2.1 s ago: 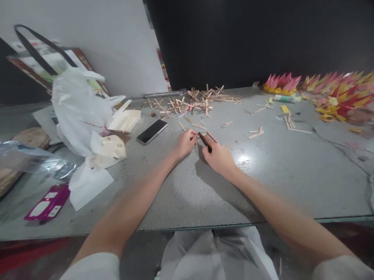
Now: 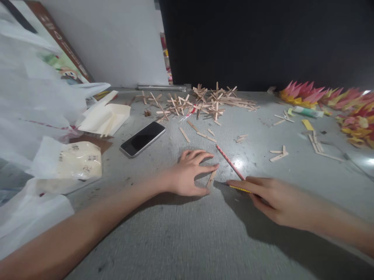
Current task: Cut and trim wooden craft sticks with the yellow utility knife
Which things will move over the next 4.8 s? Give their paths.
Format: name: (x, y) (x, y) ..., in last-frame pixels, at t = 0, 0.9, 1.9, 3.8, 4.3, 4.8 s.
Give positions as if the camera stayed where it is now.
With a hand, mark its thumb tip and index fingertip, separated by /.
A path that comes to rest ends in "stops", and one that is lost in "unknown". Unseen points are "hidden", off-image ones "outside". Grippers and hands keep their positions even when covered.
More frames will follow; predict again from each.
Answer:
yellow and black utility knife: (240, 188) (235, 184) (226, 177) (228, 181) (226, 180) (228, 184)
right hand: (252, 196)/(229, 185) (234, 186)/(240, 189) (231, 182)/(242, 185) (225, 184)/(233, 189) stops

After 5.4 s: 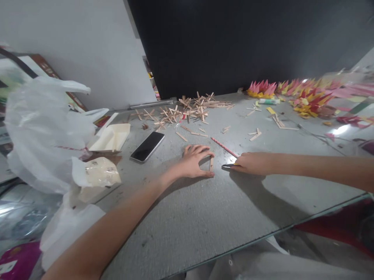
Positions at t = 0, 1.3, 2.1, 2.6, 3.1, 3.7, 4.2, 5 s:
yellow and black utility knife: (231, 167) (221, 164) (224, 166) (224, 166) (225, 165) (226, 145) (228, 147) (233, 147)
wooden craft stick: (211, 164) (212, 165) (211, 164) (211, 164) (211, 163) (209, 151) (212, 154) (216, 156)
left hand: (216, 178)/(215, 158) (217, 178)/(215, 158) (216, 178)/(214, 159) (216, 177)/(215, 159) (216, 175)/(217, 156) (219, 162)/(209, 143) (212, 152)/(206, 156) (216, 159)/(217, 162)
right hand: (230, 168)/(240, 173) (223, 166)/(231, 169) (222, 169)/(231, 172) unknown

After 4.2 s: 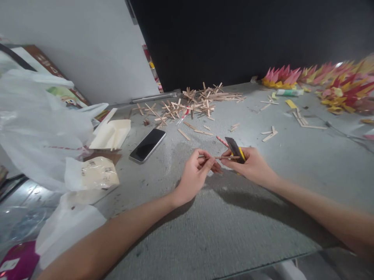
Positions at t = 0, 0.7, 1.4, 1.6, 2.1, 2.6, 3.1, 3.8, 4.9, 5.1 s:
yellow and black utility knife: (236, 151) (242, 152) (241, 158) (241, 159) (235, 170) (236, 166) (235, 166) (236, 159) (225, 148) (224, 151)
wooden craft stick: (216, 158) (221, 161) (222, 166) (221, 166) (221, 172) (222, 169) (222, 169) (222, 168) (214, 145) (210, 142)
left hand: (216, 157)/(209, 160) (221, 165)/(222, 167) (223, 169)/(222, 170) (221, 167)/(221, 171) (225, 174)/(219, 183) (224, 170)/(214, 181) (224, 169)/(214, 180) (223, 171)/(218, 182) (214, 145)/(213, 150) (211, 148)/(210, 152)
right hand: (221, 162)/(223, 164) (226, 162)/(228, 164) (226, 169)/(228, 172) (227, 169)/(226, 171) (228, 178)/(237, 181) (226, 175)/(239, 178) (225, 174)/(237, 178) (223, 169)/(232, 176) (227, 149)/(217, 146) (228, 150)/(216, 148)

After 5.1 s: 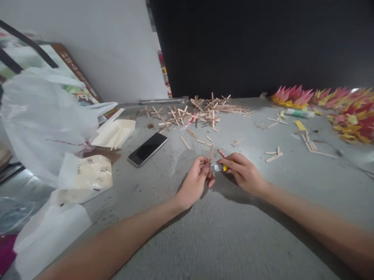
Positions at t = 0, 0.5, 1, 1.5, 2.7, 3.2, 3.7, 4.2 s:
wooden craft stick: (211, 156) (213, 160) (215, 160) stops
left hand: (212, 163)/(210, 166) (213, 169)/(214, 174) (213, 168)/(213, 176) (214, 166)/(216, 177) (216, 168)/(217, 178) stops

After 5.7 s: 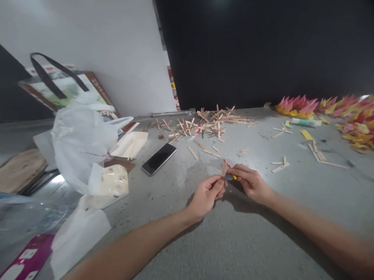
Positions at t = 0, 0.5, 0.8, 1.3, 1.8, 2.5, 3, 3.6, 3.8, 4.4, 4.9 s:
yellow and black utility knife: (235, 177) (234, 176) (234, 177) (235, 177) (241, 173) (238, 182) (239, 171) (241, 171) (242, 173) (239, 175) (233, 177)
wooden craft stick: (224, 171) (224, 170) (223, 170) (222, 170) (218, 176) (222, 176) (223, 176) (223, 177) (223, 177) (223, 168) (223, 170)
left hand: (223, 178)/(225, 187) (224, 179)/(226, 187) (222, 178)/(224, 187) (224, 180)/(225, 189) (215, 171)/(214, 175) (223, 178)/(223, 182) (220, 175)/(220, 182) stops
right hand: (237, 175)/(225, 174) (237, 174)/(225, 174) (236, 175)/(224, 174) (237, 175)/(225, 175) (237, 178)/(231, 174) (231, 182)/(227, 181) (227, 174)/(229, 179) (226, 177)/(226, 181) (226, 177)/(227, 181) (236, 180)/(228, 170) (232, 179)/(221, 172)

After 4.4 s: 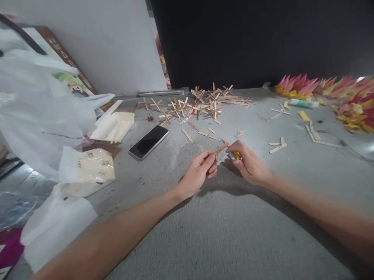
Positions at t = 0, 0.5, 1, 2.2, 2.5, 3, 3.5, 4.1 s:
yellow and black utility knife: (237, 156) (230, 159) stops
left hand: (216, 154)/(216, 164) (217, 156)/(214, 166) (217, 157)/(211, 170) (220, 159)/(216, 170) (221, 160)/(220, 172) (221, 160)/(219, 172) stops
right hand: (234, 161)/(224, 152) (229, 161)/(218, 154) (229, 160)/(218, 152) (230, 162)/(218, 153) (232, 161)/(219, 153) (231, 160)/(219, 157) stops

